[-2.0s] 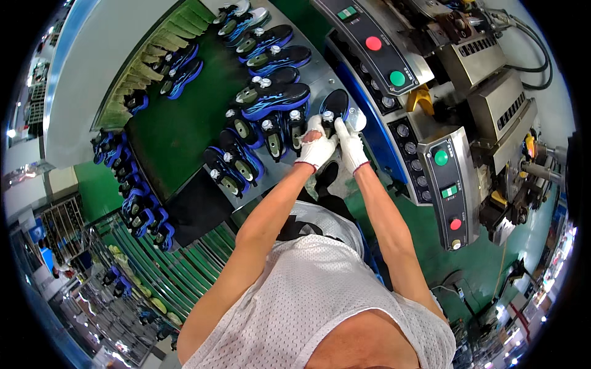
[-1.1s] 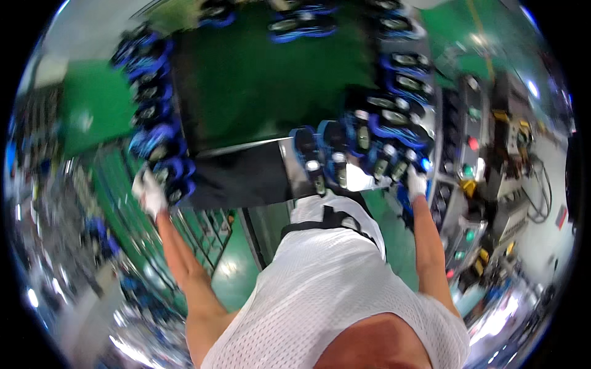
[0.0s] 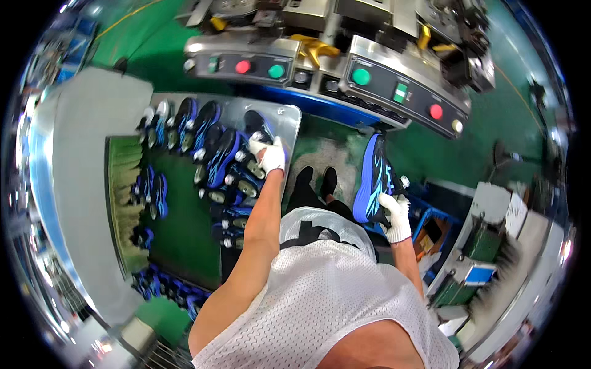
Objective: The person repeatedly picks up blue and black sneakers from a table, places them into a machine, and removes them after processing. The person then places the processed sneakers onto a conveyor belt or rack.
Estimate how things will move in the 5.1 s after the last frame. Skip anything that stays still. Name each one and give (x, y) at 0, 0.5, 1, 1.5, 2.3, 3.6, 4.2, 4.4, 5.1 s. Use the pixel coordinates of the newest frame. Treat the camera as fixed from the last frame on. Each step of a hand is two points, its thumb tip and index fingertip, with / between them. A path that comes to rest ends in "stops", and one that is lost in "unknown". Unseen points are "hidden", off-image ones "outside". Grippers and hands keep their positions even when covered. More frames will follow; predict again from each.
black and blue sneaker: (260, 134) (373, 182) (497, 257) (506, 266) (506, 266) (506, 266) hidden hidden hidden
black and blue sneaker: (374, 180) (434, 230) (462, 298) (470, 294) (470, 294) (470, 294) (470, 294) hidden hidden
black and blue sneaker: (223, 158) (223, 158) (223, 158) (223, 158) (236, 149) (466, 238) (478, 240) (478, 246) (479, 247)
black and blue sneaker: (250, 166) (250, 166) (250, 166) (250, 166) (261, 153) (489, 249) (498, 253) (501, 258) (501, 258)
left hand: (277, 135)/(254, 133) (352, 187)/(354, 162) (488, 255)/(499, 243) (448, 237)/(452, 227) (230, 163)/(213, 141) (468, 245)/(480, 229) (481, 252)/(490, 242) (477, 256)/(494, 244) (479, 259)/(493, 245)
right hand: (381, 196)/(385, 183) (424, 246)/(413, 251) (462, 294)/(457, 308) (500, 254)/(507, 255) (261, 162)/(270, 142) (490, 241)/(490, 251) (502, 249)/(495, 257) (508, 261)/(507, 264) (499, 261)/(501, 259)

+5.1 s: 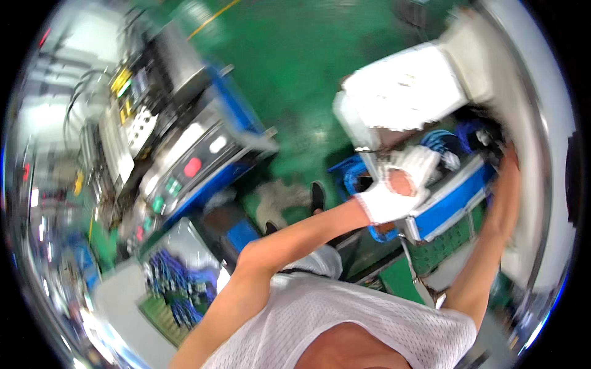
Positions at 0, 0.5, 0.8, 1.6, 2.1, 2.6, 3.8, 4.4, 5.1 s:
black and blue sneaker: (437, 155) (457, 147) (457, 147) (457, 147) (457, 147) (457, 147) (457, 147) (457, 147) hidden
black and blue sneaker: hidden (280, 351) (280, 351) (288, 337) (283, 337) (219, 334) (473, 285) (485, 253) hidden
black and blue sneaker: hidden hidden (279, 338) (279, 338) (281, 339) (218, 318) (498, 229) hidden hidden
black and blue sneaker: (192, 292) (192, 292) (192, 292) (192, 292) (192, 292) (192, 292) hidden hidden (186, 313)
left hand: (424, 194)/(431, 156) (237, 230)/(228, 220) (238, 294)/(236, 294) (294, 334)/(295, 340) (291, 338)/(288, 343) (231, 322)/(221, 323) (447, 297)/(449, 294) (476, 284)/(481, 277) (185, 311)/(183, 311)
right hand: (489, 133)/(491, 124) (402, 59)/(410, 35) (217, 195)/(215, 183) (216, 229)/(212, 218) (215, 260)/(209, 255) (238, 317)/(219, 307) (506, 219)/(499, 220) (517, 223)/(506, 214) (232, 240)/(232, 228)

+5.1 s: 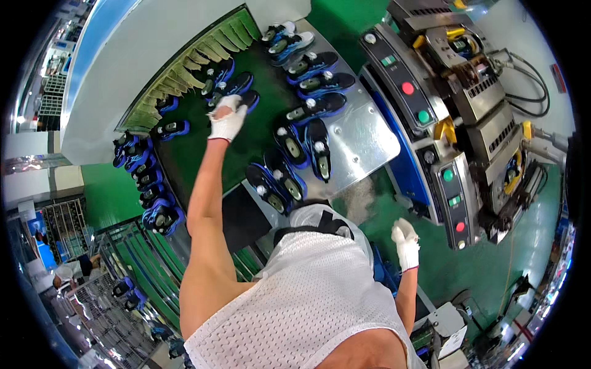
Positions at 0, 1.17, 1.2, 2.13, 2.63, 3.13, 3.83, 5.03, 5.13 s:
black and blue sneaker: (237, 105) (411, 141) (425, 142) (488, 135) (457, 58) (462, 47) (452, 40) hidden hidden
black and blue sneaker: hidden (485, 49) (485, 49) (472, 34) (380, 105) (354, 131) (354, 139) (427, 326) (427, 342)
black and blue sneaker: (319, 149) (319, 149) (319, 149) (319, 149) (319, 149) (319, 149) (320, 147) (420, 289) (423, 306)
left hand: (244, 107)/(239, 99) (400, 109)/(408, 82) (412, 101)/(420, 75) (462, 33)/(450, 14) (367, 129)/(352, 115) (358, 151)/(342, 138) (338, 164)/(318, 146) (412, 288)/(430, 279) (417, 305)/(433, 297)
right hand: (398, 229)/(401, 222) (430, 160)/(414, 148) (441, 163)/(427, 149) (491, 149)/(488, 141) (455, 50)/(460, 55) (453, 35)/(451, 38) (360, 142)/(381, 129) (423, 323)/(416, 331) (423, 339)/(414, 349)

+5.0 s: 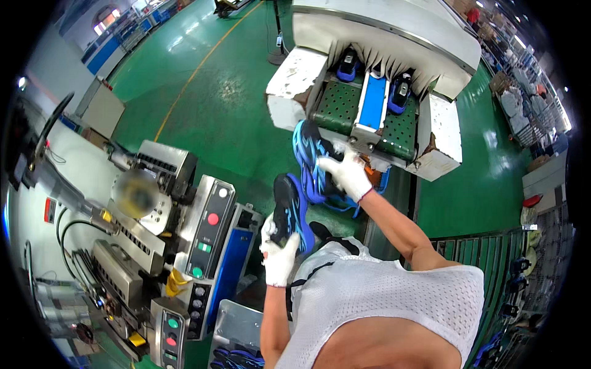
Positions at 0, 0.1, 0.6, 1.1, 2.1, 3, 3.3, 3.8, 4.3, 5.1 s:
black and blue sneaker: (316, 161) (333, 126) (341, 94) (344, 91) (343, 87) (345, 80) (344, 76) (345, 70) stops
black and blue sneaker: (292, 212) (303, 186) (313, 145) (322, 149) (329, 128) (335, 108) (335, 106) (338, 106) (339, 101) (335, 104)
left hand: (295, 235)/(274, 217) (306, 206)/(287, 187) (319, 154)/(302, 138) (323, 161)/(309, 141) (331, 142)/(318, 123) (342, 121)/(325, 102) (344, 120)/(327, 98) (346, 119)/(332, 100) (347, 126)/(326, 102) (345, 153)/(320, 124)
right hand: (319, 161)/(335, 144) (335, 127)/(354, 114) (328, 93)/(349, 84) (345, 59)/(349, 61) (337, 86)/(352, 70) (339, 71)/(349, 63) (348, 57)/(362, 57) (355, 80)/(364, 73) (364, 37)/(365, 37) (370, 66)/(369, 68)

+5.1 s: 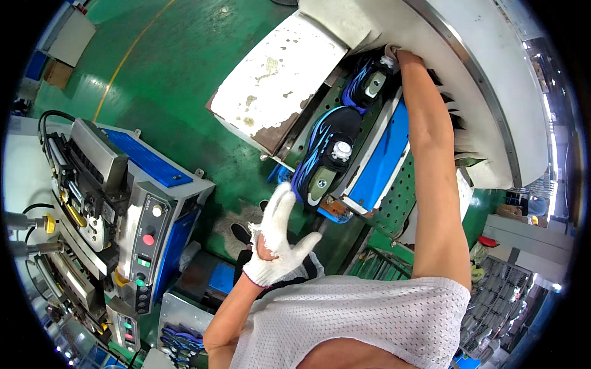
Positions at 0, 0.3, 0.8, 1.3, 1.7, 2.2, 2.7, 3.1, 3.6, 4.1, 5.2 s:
black and blue sneaker: (328, 155) (328, 155) (331, 151) (325, 164) (328, 160) (333, 153) (341, 140) (353, 114) stops
black and blue sneaker: hidden hidden hidden hidden hidden hidden hidden hidden outside (303, 368) outside
left hand: (312, 234)/(291, 190) (316, 231)/(294, 187) (328, 193)/(316, 153) (318, 209)/(307, 175) (317, 206)/(312, 167) (323, 192)/(314, 156) (334, 172)/(321, 136) (290, 196)/(265, 169) (225, 316)/(223, 316) (309, 354)/(323, 355) (312, 351)/(328, 346)
right hand: (404, 80)/(401, 78) (414, 98)/(408, 96) (382, 43)/(379, 46) (366, 20)/(365, 26) (367, 16)/(367, 24) (384, 56)/(379, 61) (408, 78)/(390, 78) (390, 78)/(386, 64) (187, 245)/(185, 233) (187, 253)/(182, 240) (221, 347)/(229, 339)

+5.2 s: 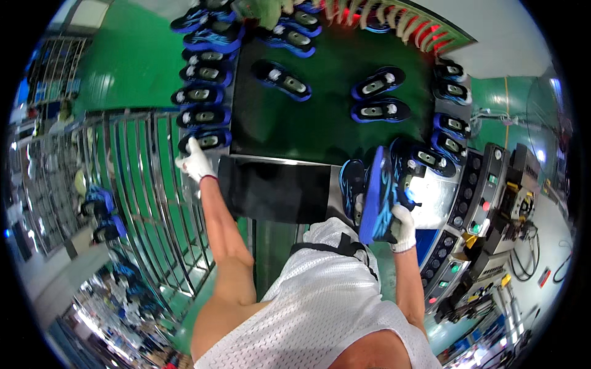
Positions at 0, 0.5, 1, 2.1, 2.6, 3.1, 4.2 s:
black and blue sneaker: (381, 195) (434, 228) (439, 314) outside hidden hidden hidden
black and blue sneaker: (205, 142) (203, 158) (421, 217) (292, 360) outside hidden hidden
black and blue sneaker: (380, 111) (380, 111) (380, 111) (380, 111) (380, 111) (380, 111) (426, 90)
left hand: (196, 137)/(180, 155) (194, 156)/(184, 159) (408, 215)/(426, 211) (286, 360)/(289, 365) (329, 357)/(334, 362) (392, 273)/(395, 266) (414, 71)/(408, 52)
right hand: (394, 208)/(373, 189) (412, 244)/(412, 220) (415, 278)/(420, 267) outside outside (380, 346)/(383, 338) (428, 181)/(418, 168)

